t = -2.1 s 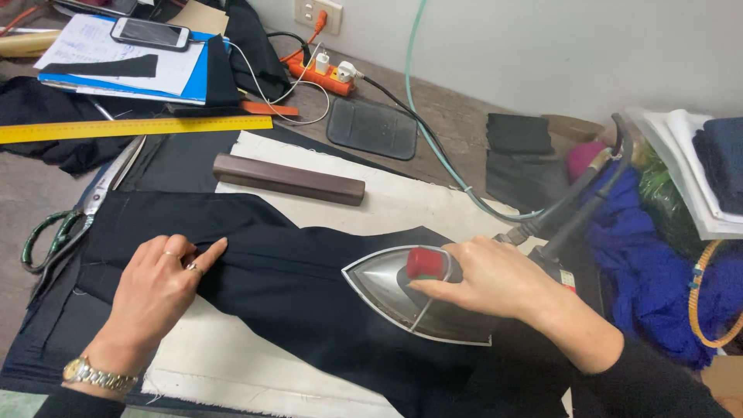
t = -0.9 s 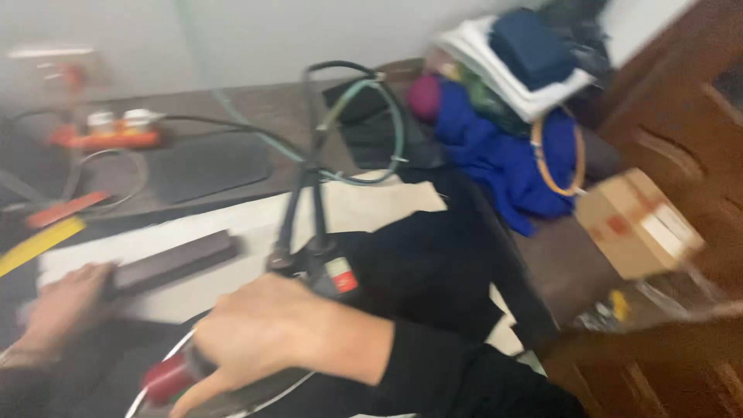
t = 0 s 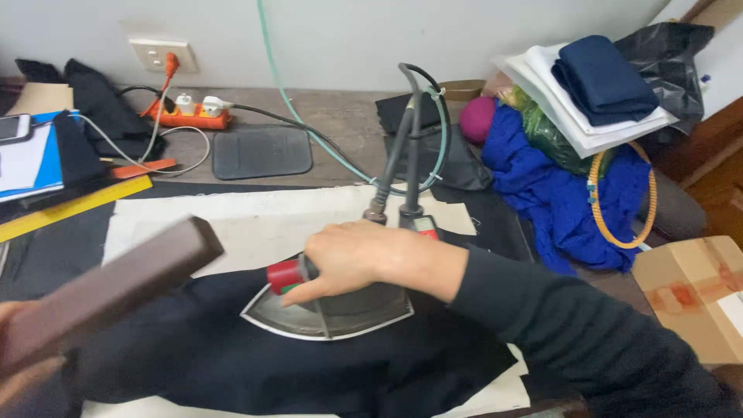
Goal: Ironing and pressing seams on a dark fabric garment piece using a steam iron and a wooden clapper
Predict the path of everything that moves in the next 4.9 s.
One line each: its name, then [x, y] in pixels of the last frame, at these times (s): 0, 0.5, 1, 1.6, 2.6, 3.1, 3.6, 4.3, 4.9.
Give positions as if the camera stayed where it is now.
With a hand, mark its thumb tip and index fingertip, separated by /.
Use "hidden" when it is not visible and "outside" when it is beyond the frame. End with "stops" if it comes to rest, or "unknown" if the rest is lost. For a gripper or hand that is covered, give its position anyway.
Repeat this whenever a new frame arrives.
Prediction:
steam iron with red knob: [331, 300] [477, 285] [471, 282] [563, 282] [302, 179] [297, 172] stops
wooden clapper: [232, 274] [266, 312] [262, 307] [380, 287] [380, 297] [404, 296] [294, 280] [270, 313] [407, 280]
dark fabric garment piece: [273, 354] [273, 354] [273, 354] [273, 354] [273, 354] [273, 354] [313, 331] [312, 336] [325, 319]
right hand: [282, 305]/[334, 274] [464, 282]/[498, 271] [458, 277]/[503, 271] [553, 252]/[586, 261] [278, 156]/[295, 162] [334, 146]/[334, 145] [489, 247]/[481, 238] [505, 262]/[493, 249] [542, 283]/[528, 270]

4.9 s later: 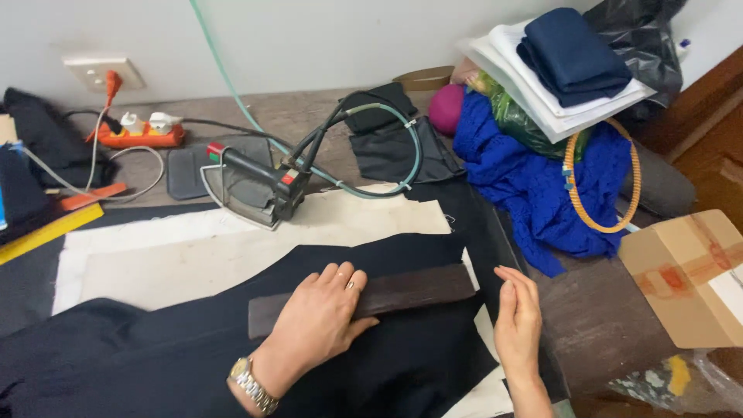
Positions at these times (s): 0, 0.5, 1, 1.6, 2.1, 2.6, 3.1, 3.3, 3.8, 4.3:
wooden clapper: [362, 298] [346, 295] [248, 333] [227, 353] [112, 278] [131, 260] [122, 258] stops
dark fabric garment piece: [244, 348] [244, 348] [244, 348] [244, 348] [203, 329] [259, 293] [217, 340] [218, 348] [311, 334] [298, 337]
left hand: [377, 321]/[358, 290] [364, 320]/[344, 286] [274, 342]/[261, 303] [261, 374]/[248, 315] [142, 294]/[135, 246] [143, 277]/[143, 246] [283, 389]/[290, 382] [285, 390]/[285, 391] [410, 361]/[407, 370] [413, 324]/[402, 335]
right hand: [512, 285]/[498, 271] [490, 276]/[476, 262] [455, 261]/[440, 249] [453, 255]/[439, 245] [448, 244]/[434, 236] [436, 243]/[426, 242] [442, 241]/[437, 247] [438, 241]/[463, 262] [514, 226]/[530, 240] [492, 223]/[493, 212]

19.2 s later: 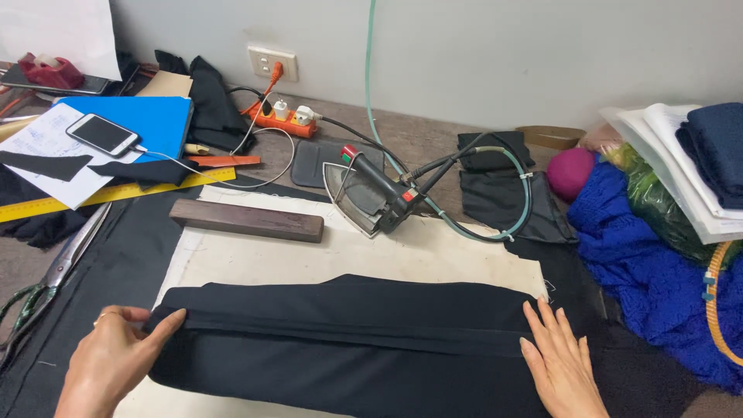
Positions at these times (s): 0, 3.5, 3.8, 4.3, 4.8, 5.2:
steam iron with red knob: [370, 193] [528, 242] [633, 385] [584, 388] [551, 378] [471, 358]
dark fabric garment piece: [360, 340] hidden [348, 346] stops
right hand: [526, 343]/[527, 304] [535, 212]/[566, 241] [652, 358]/[667, 378] [590, 379]/[608, 386] [546, 376]/[566, 368] [457, 358]/[517, 359]

